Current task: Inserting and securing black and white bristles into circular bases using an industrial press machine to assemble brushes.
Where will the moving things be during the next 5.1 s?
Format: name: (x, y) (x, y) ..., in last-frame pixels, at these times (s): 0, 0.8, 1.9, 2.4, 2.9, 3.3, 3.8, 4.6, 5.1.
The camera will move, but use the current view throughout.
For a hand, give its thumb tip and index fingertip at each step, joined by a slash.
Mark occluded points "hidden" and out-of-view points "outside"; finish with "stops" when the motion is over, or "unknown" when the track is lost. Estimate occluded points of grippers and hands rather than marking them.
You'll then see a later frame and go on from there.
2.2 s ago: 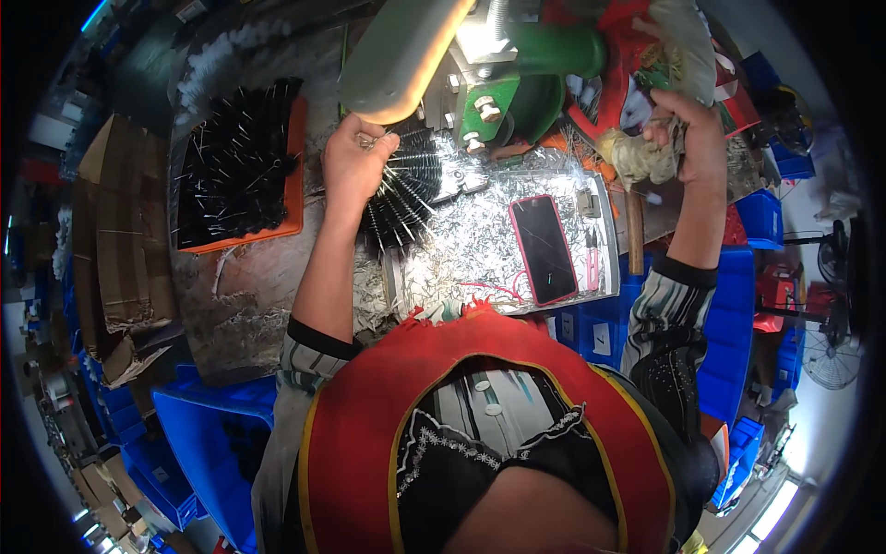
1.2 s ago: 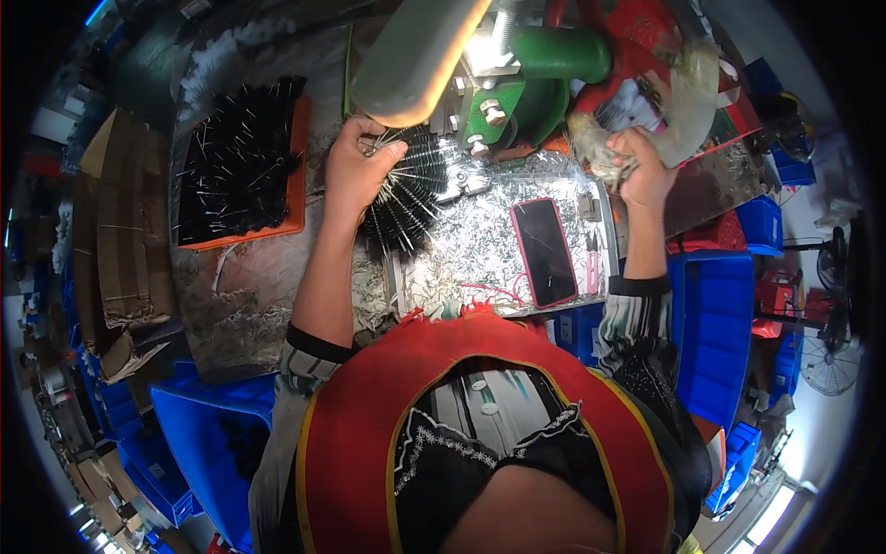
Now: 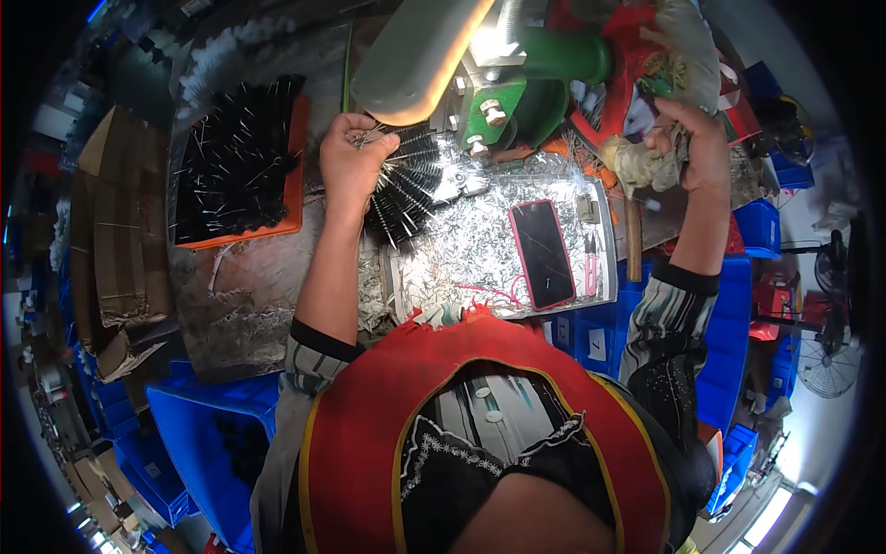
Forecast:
bunch of black wire brushes: (401, 180) (388, 176) (398, 184) (406, 186) (420, 187) (416, 191) (396, 187) (389, 173) (398, 172)
press handwheel with cloth-wrapped handle: (674, 83) (665, 82) (668, 91) (670, 86) (675, 78) (661, 105) (672, 85) (667, 84) (670, 77)
left hand: (395, 138)/(373, 126) (381, 127)/(362, 121) (393, 147)/(376, 141) (387, 139)/(381, 136) (396, 133)/(392, 128) (408, 145)/(391, 129) (394, 148)/(376, 133) (378, 126)/(360, 124) (389, 117)/(373, 118)
right hand: (664, 96)/(663, 114) (658, 107)/(655, 119) (646, 114)/(642, 123) (650, 115)/(644, 125) (660, 102)/(658, 112) (625, 132)/(621, 137) (655, 111)/(649, 128) (650, 111)/(644, 124) (658, 99)/(656, 111)

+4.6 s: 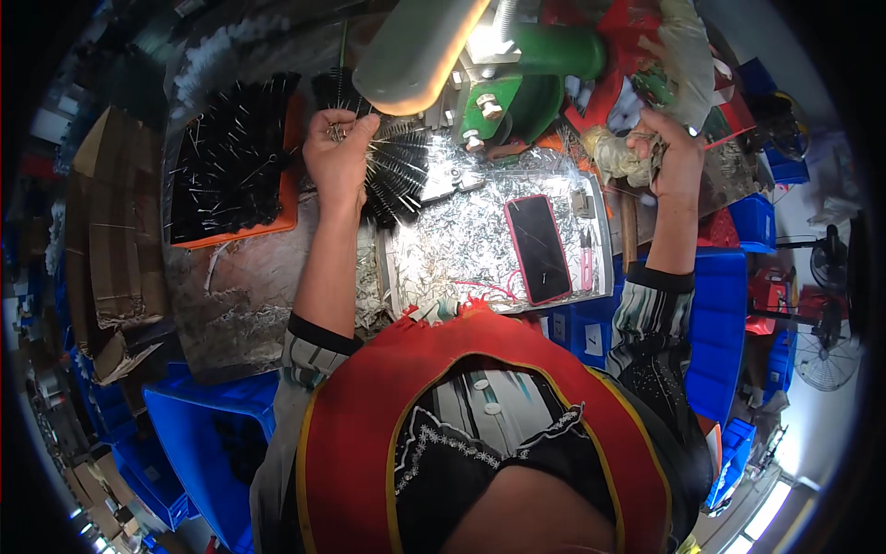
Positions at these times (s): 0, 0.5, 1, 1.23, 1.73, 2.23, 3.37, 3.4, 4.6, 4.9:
bunch of black wire brushes: (389, 166) (398, 165) (407, 183) (402, 177) (398, 172) (392, 166) (396, 162) (400, 159) stops
press handwheel with cloth-wrapped handle: (669, 83) (672, 76) (669, 88) (671, 84) (675, 77) (669, 80) (667, 94) (668, 102) (673, 84) (674, 76)
left hand: (379, 119)/(361, 117) (390, 110)/(373, 111) (417, 139)/(388, 118) (404, 139)/(381, 128) (395, 137)/(375, 131) (387, 130)/(367, 124) (394, 126)/(374, 121) (395, 126)/(375, 121) (388, 120)/(369, 118) (387, 116)/(369, 115)
right hand: (651, 109)/(645, 122) (660, 98)/(658, 109) (642, 120)/(639, 122) (651, 112)/(646, 121) (670, 81)/(673, 108) (653, 105)/(649, 120) (642, 118)/(635, 130) (639, 123)/(632, 134) (654, 105)/(651, 122) (662, 96)/(663, 114)

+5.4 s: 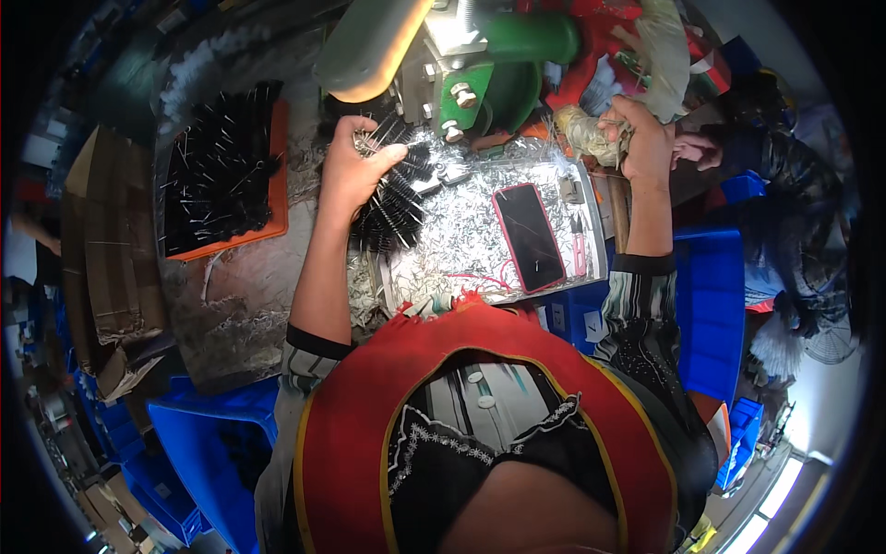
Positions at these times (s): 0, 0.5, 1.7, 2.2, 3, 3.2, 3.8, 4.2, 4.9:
bunch of black wire brushes: (392, 184) (379, 167) (370, 165) (369, 164) (331, 185) (332, 184) (331, 197) (326, 194) (325, 191)
single white wire brush: hidden hidden hidden hidden hidden hidden (696, 138) (697, 113) (693, 67)
left hand: (401, 149)/(370, 127) (374, 134)/(350, 121) (364, 133)/(341, 122) (351, 137)/(333, 129) (324, 143)/(306, 137) stops
right hand: (619, 101)/(618, 102) (624, 100)/(613, 91) (595, 113)/(595, 110) (605, 102)/(607, 101) (631, 197)/(625, 211) (645, 179)/(643, 196) (708, 165)/(707, 183) (689, 137)/(696, 137) (692, 101)/(691, 96)

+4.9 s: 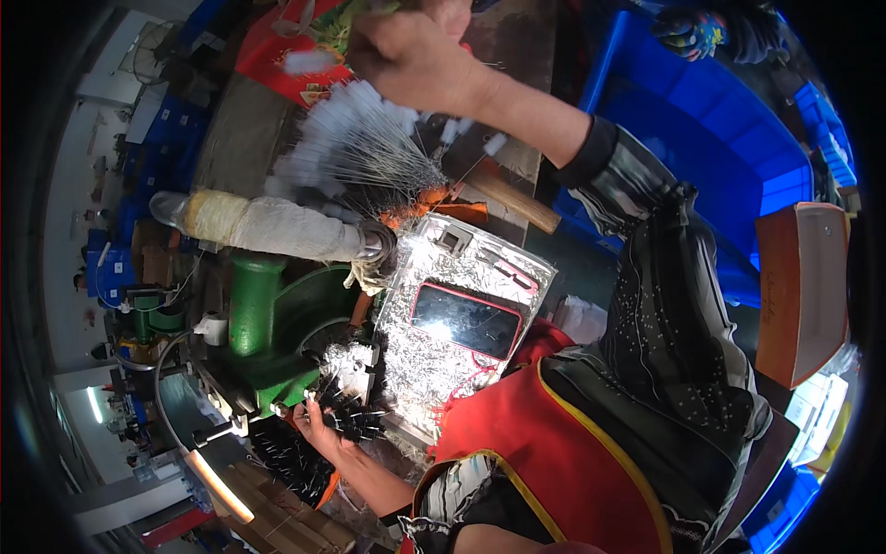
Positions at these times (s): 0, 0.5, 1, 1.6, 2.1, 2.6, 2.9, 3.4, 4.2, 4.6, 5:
bunch of black wire brushes: (343, 413) (347, 410) (348, 415) (348, 411) (352, 421) (358, 410) (353, 385) (340, 381) (345, 378) (350, 382) (342, 390)
bunch of white wire brushes: (363, 136) (355, 136) (349, 136) (362, 88) (370, 68) (289, 99) (176, 69) (116, 393) (211, 314) (224, 324) (220, 336)
left hand: (311, 400)/(303, 400) (311, 399)/(300, 394) (314, 399)/(300, 393) (317, 397)/(301, 391) (319, 402)/(301, 396) (323, 393)/(307, 388) (323, 377)/(312, 378) (327, 372)/(317, 375) (337, 370)/(324, 369) (341, 373)/(324, 367) (329, 376)/(320, 374)
right hand: (367, 74)/(364, 67) (346, 144)/(351, 136) (393, 199)/(405, 172) (397, 134)/(392, 127) (390, 117)/(375, 111) (377, 159)/(366, 153) (238, 101)/(246, 102) (129, 427)/(124, 416) (241, 326)/(241, 313) (253, 344)/(254, 318) (244, 352)/(243, 337)

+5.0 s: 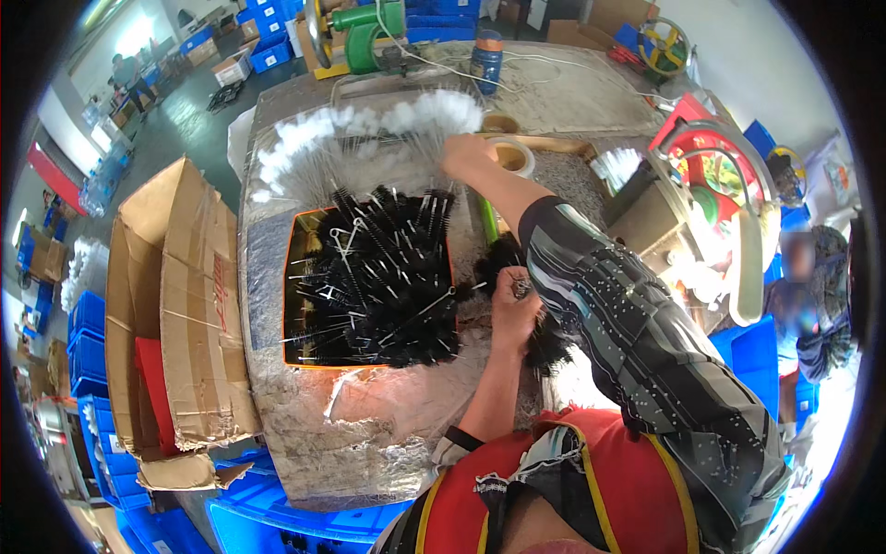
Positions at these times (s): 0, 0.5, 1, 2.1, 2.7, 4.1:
bunch of black wire brushes: (529, 305) (530, 282) (540, 309) (551, 316) (556, 314) (555, 309)
press handwheel with cloth-wrapped handle: (720, 194) (720, 194) (720, 194) (728, 210) (734, 208) (736, 224)
left hand: (542, 283)/(531, 273) (537, 283)/(522, 271) (535, 285)/(512, 276) (537, 277)/(521, 279) (543, 275)/(524, 281) (545, 264)/(527, 273)
right hand: (445, 159)/(453, 152) (477, 365)/(503, 354) (708, 300)/(714, 297) (741, 236)/(736, 239) (743, 228)/(739, 232) (725, 248)/(722, 244)

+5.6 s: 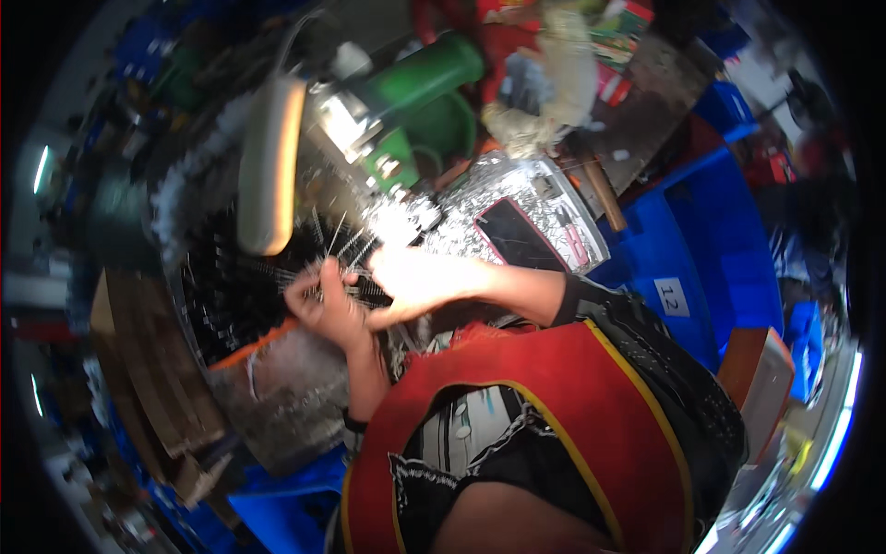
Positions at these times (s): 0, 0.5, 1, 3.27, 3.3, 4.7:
bunch of black wire brushes: (332, 263) (340, 270) (337, 265) outside outside (317, 527)
left hand: (328, 263)/(314, 279) (321, 281)/(308, 301) (293, 282)/(289, 298) (312, 534)/(306, 540) (313, 539)/(307, 542) (364, 315)/(336, 297)
right hand: (372, 322)/(388, 279) (376, 330)/(374, 314) (358, 347)/(330, 321) (338, 498)/(337, 496) (341, 496)/(339, 494) (323, 353)/(327, 340)

